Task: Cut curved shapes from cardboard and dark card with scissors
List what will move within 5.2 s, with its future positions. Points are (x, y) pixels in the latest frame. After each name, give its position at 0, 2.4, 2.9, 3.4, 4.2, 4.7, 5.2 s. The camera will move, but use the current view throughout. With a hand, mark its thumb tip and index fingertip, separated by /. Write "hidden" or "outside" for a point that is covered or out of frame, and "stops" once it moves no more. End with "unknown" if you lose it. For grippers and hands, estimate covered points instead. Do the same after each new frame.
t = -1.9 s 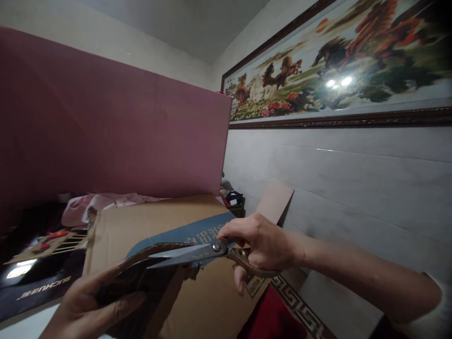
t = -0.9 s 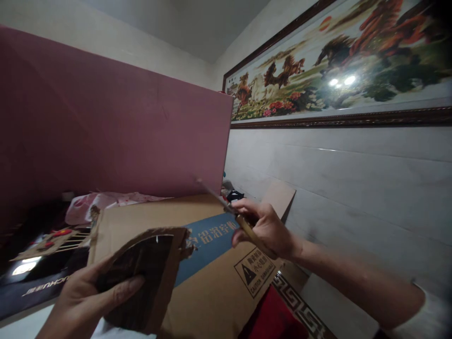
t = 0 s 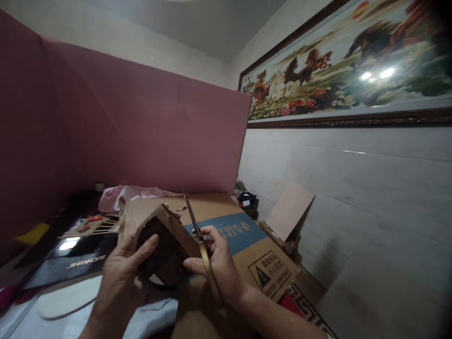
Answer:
gold-handled scissors: (201, 240) (222, 268) (223, 271) (232, 226) (213, 232) (213, 240) (221, 231)
curved cardboard piece with dark printed card: (165, 250) (145, 232) (144, 232) (175, 245) (178, 247) (175, 259) (186, 251)
left hand: (162, 233)/(154, 223) (148, 229)/(139, 214) (148, 230)/(137, 215) (182, 240)/(163, 218) (183, 241)/(179, 230) (169, 235)/(168, 229) (137, 229)/(137, 239)
right hand: (182, 266)/(195, 239) (222, 292)/(220, 283) (228, 301)/(224, 287) (219, 250)/(225, 231) (196, 261)/(205, 232) (199, 272)/(203, 242) (207, 259)/(212, 233)

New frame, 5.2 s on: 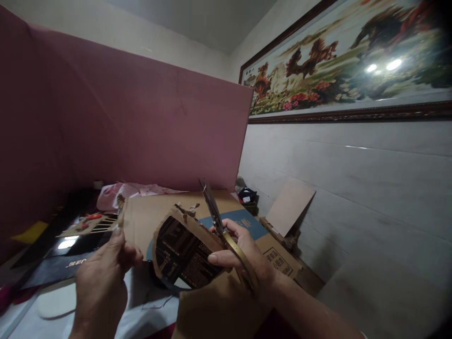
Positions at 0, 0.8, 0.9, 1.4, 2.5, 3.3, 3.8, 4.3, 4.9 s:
gold-handled scissors: (222, 232) (214, 232) (213, 231) (206, 237) (221, 228) (223, 264) (220, 264) stops
curved cardboard piece with dark printed card: (185, 252) (175, 248) (175, 248) (170, 258) (157, 235) (149, 235) (149, 235) (148, 236) (146, 237)
left hand: (135, 230)/(134, 240) (184, 240)/(171, 221) (185, 241)/(175, 225) (170, 237)/(165, 225) (171, 239)/(157, 218) (159, 240)/(141, 218) (161, 240)/(147, 221) (161, 244)/(145, 220) (156, 243)/(142, 222)
right hand: (207, 262)/(212, 233) (198, 262)/(204, 233) (197, 259)/(204, 232) (193, 269)/(198, 240) (204, 246)/(211, 227) (217, 306)/(222, 272) (216, 298)/(218, 272) (218, 302)/(219, 272) (215, 307)/(219, 274)

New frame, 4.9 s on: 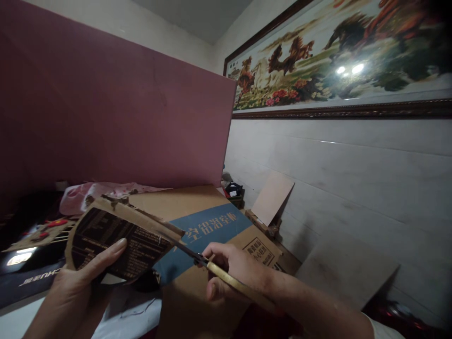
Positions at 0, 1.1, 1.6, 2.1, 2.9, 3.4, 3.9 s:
gold-handled scissors: (203, 261) (203, 265) (196, 267) (194, 269) (190, 272) (189, 268) (190, 265)
curved cardboard piece with dark printed card: (119, 241) (115, 242) (118, 244) (122, 245) (127, 247) (127, 247) (132, 246)
right hand: (198, 306)/(204, 271) (196, 314)/(208, 282) (189, 312)/(194, 282) (187, 312)/(191, 285) (179, 307)/(186, 289) (197, 289)/(185, 288) (187, 296)/(183, 287)

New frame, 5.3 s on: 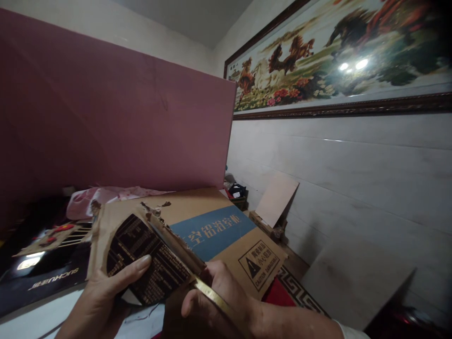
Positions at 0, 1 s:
gold-handled scissors: (194, 280) (190, 269)
left hand: (157, 260)/(141, 229) (169, 264)/(152, 227)
right hand: (172, 315)/(188, 302) (191, 295)/(177, 285)

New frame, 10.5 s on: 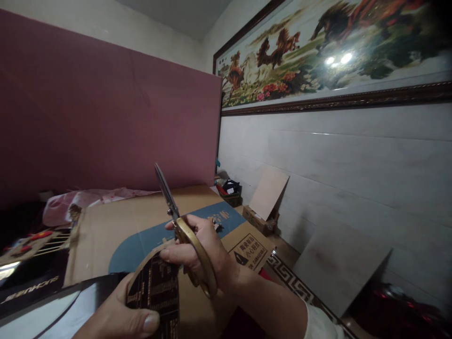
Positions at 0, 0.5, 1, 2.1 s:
gold-handled scissors: (177, 218) (165, 218) (192, 196) (195, 225)
curved cardboard piece with dark printed card: (155, 294) (156, 303) (165, 259) (142, 248)
left hand: (162, 311)/(171, 245) (161, 302)/(170, 257) (173, 268)/(170, 261) (141, 255)/(144, 256)
right hand: (150, 257)/(166, 229) (145, 253)/(159, 232) (177, 215)/(185, 202) (175, 255)/(184, 233)

